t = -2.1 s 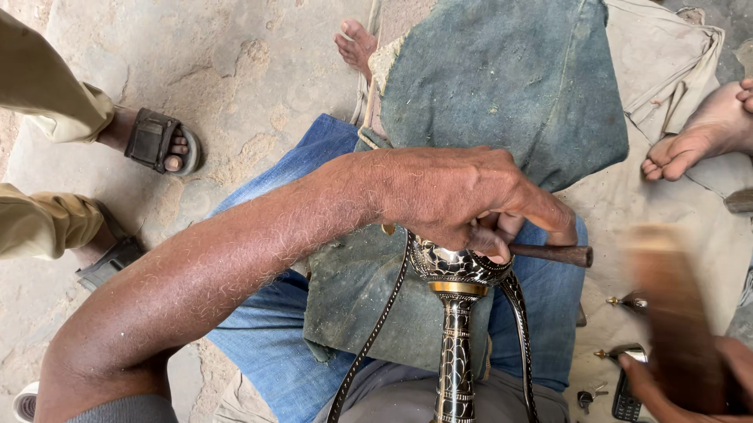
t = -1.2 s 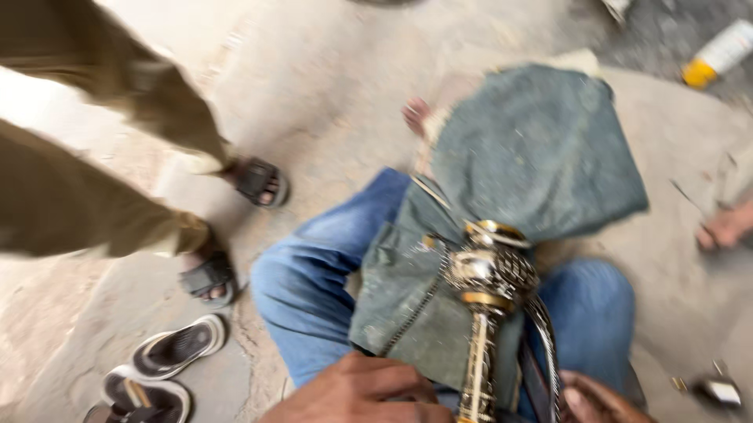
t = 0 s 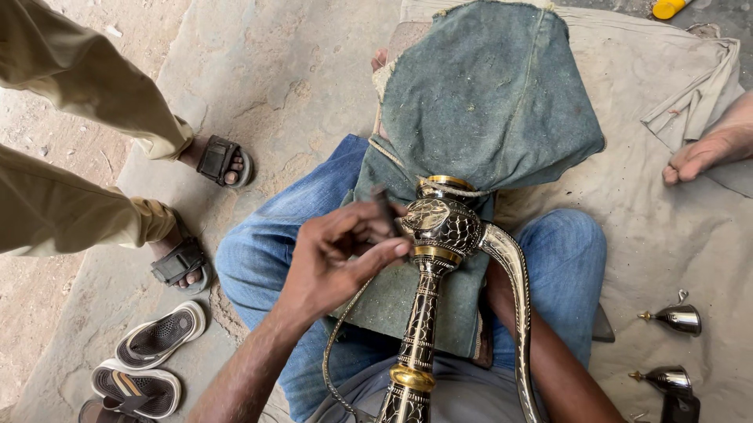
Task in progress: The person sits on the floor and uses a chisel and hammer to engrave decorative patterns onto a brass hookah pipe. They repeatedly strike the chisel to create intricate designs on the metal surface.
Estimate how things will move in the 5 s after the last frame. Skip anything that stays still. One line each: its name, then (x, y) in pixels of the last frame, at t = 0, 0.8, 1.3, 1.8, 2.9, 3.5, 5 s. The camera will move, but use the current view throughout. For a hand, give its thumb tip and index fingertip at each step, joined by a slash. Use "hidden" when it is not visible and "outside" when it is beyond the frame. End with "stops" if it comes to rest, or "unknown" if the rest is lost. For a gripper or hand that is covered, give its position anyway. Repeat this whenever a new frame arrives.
metal chisel: (389, 217) (491, 160) (498, 158) (502, 164) (534, 178) (539, 184) (532, 196)
wooden mallet stick: hidden (651, 222) (616, 180) (612, 197) (656, 289) (617, 253) (636, 252)
left hand: (403, 248)/(402, 222) (484, 181)/(499, 144) (488, 183)/(506, 144) (490, 188)/(511, 154) (521, 206)/(536, 168) (520, 209)/(547, 167) (520, 214)/(550, 185)
right hand: (480, 252)/(475, 236) (589, 261)/(609, 230) (623, 250)/(628, 225) (615, 264)/(619, 249) (631, 305)/(633, 283) (596, 294)/(605, 268) (594, 306)/(608, 287)

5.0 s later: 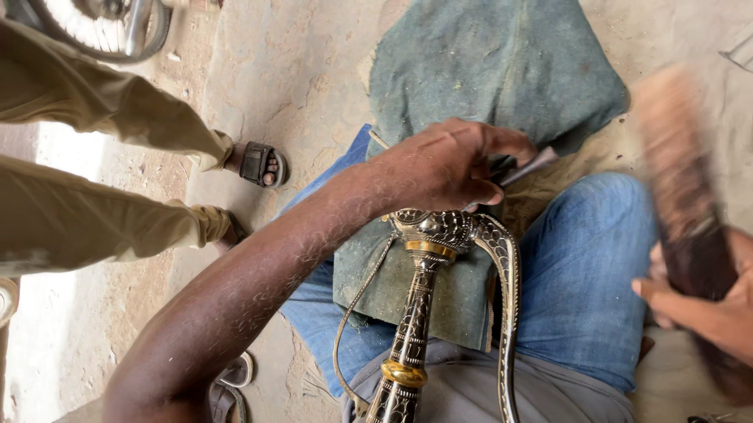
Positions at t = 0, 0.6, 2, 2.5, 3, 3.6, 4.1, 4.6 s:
metal chisel: (518, 174) (410, 233) (408, 259) (400, 258) (383, 239) (367, 231) (380, 230) (384, 224)
wooden mallet stick: (691, 223) (681, 301) (614, 299) (612, 297) (748, 390) (671, 209) (683, 168) outside
left hand: (505, 196)/(539, 158) (403, 260)/(413, 219) (396, 273)/(417, 239) (394, 270)/(418, 236) (379, 261)/(379, 225) (379, 259)/(367, 219) (384, 255)/(378, 222) (388, 252)/(382, 214)
right hand: (634, 291)/(653, 268) (646, 367)/(666, 331) (599, 337)/(630, 322) (626, 346)/(624, 334) (697, 339)/(732, 337) (699, 174)/(712, 147) (709, 200)/(724, 174) (752, 259)/outside

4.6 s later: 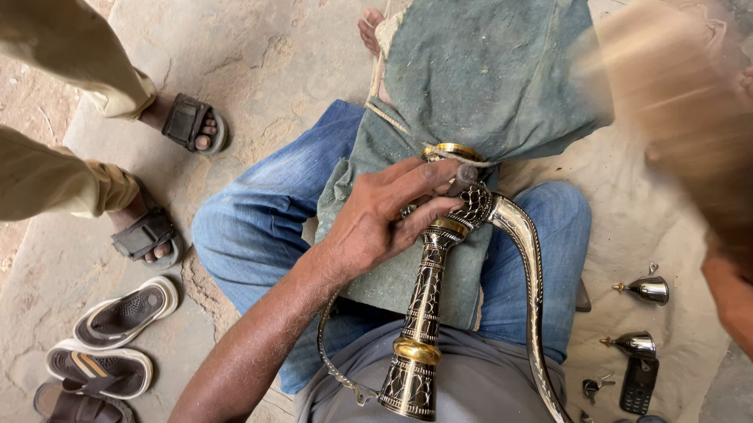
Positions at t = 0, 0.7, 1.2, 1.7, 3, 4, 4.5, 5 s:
metal chisel: (460, 180) (463, 183) (462, 185) (457, 193) (482, 133) (479, 134) stops
wooden mallet stick: (694, 135) (711, 132) (726, 140) (623, 222) (665, 75) (663, 76) (629, 122) (677, 71)
left hand: (457, 211)/(462, 169) (454, 213)/(463, 170) (454, 213)/(463, 170) (449, 214)/(458, 179) (478, 169)/(488, 117) (473, 170)/(486, 115) stops
right hand: (673, 250)/(686, 234) (666, 218)/(679, 200) (670, 231)/(684, 215) (678, 266)/(693, 252) (637, 172)/(647, 156) stops

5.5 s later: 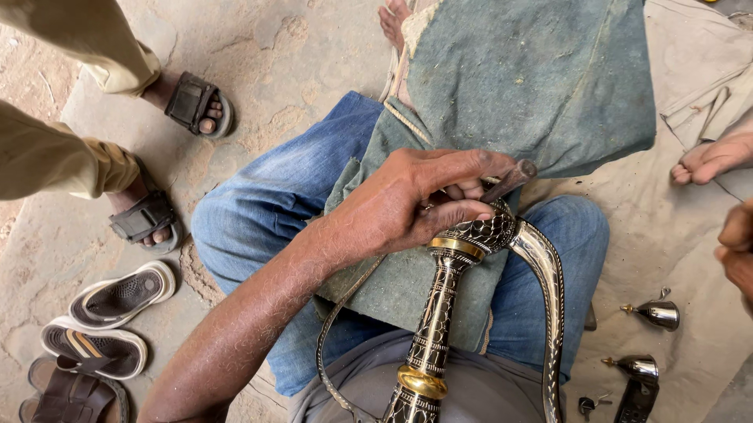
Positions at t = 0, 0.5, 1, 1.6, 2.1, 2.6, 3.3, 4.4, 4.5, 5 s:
metal chisel: (504, 187) (507, 197) (565, 171) (584, 176) (576, 178) (579, 178) (583, 176) (562, 189) (553, 180) (567, 182)
wooden mallet stick: (697, 164) (666, 211) (634, 266) (696, 189) (712, 205) (702, 263) (701, 284) (704, 322) (715, 290) (690, 264)
left hand: (490, 219)/(514, 161) (492, 221)/(515, 171) (547, 203)/(576, 157) (562, 205)/(595, 153) (550, 208)/(589, 156) (559, 206)/(596, 153) (567, 207)/(605, 151) (549, 217)/(574, 171) (543, 216)/(558, 173) (546, 215)/(589, 161)
right hand: (669, 209)/(678, 184) (711, 236)/(712, 201) (602, 298)/(623, 270) (644, 264)/(646, 246) (656, 270)/(668, 246) (661, 270)/(676, 254) (670, 262)/(692, 239) (658, 270)/(674, 274) (641, 291)/(644, 276) (649, 254)/(657, 252)

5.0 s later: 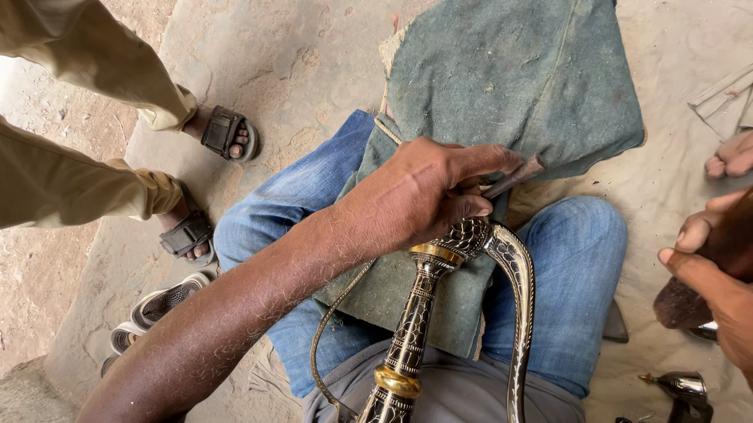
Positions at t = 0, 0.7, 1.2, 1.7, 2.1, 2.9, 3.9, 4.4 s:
metal chisel: (507, 182) (504, 189) (511, 182) (511, 181) (512, 182) (517, 181) (526, 173) (374, 115)
wooden mallet stick: (712, 264) (737, 201) (676, 202) (706, 180) (750, 259) (695, 189) outside (693, 262)
left hand: (491, 216)/(525, 160) (485, 221)/(515, 170) (493, 216)/(523, 159) (495, 213)/(517, 160) (496, 212)/(518, 161) (500, 209)/(521, 161) (511, 203)/(532, 150) (387, 172)/(381, 122)
right hand: (663, 255)/(674, 253) (673, 258)/(679, 246) (679, 254)/(702, 227) (687, 267)/(695, 242) (709, 261)/(711, 218) (712, 257)/(732, 241) (709, 222)/(720, 204) (634, 312)/(654, 290)

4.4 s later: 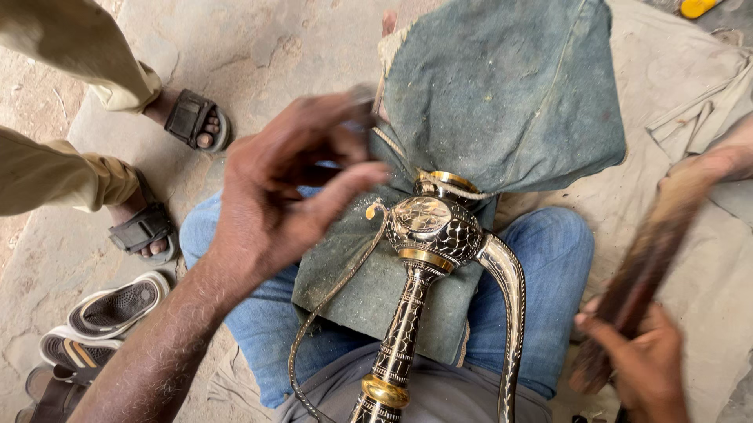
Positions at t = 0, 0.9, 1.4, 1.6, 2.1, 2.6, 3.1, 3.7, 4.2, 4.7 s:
metal chisel: (362, 118) (309, 246) (490, 234) (498, 237) (514, 291) (520, 297) (522, 294) (511, 303) (515, 309) (510, 315)
wooden mallet stick: (641, 276) (546, 290) (573, 322) (587, 327) (611, 365) (580, 343) (674, 332) (567, 346) (564, 354) (625, 382)
left hand: (372, 179)/(369, 126) (325, 273)/(321, 261) (483, 268)/(485, 242) (498, 274)/(506, 243) (501, 307)/(533, 287) (497, 310)/(536, 280) (499, 307)/(537, 280) (485, 304)/(539, 288) (488, 309)/(532, 295) (478, 311)/(529, 305)
right hand: (589, 322)/(607, 301) (518, 309)/(532, 291) (543, 344)/(555, 320) (559, 361)/(587, 323) (546, 410)/(568, 391) (564, 400)/(597, 377) (575, 384)/(604, 377) (572, 405)/(600, 389) (550, 410)/(585, 391) (555, 405)/(590, 397)

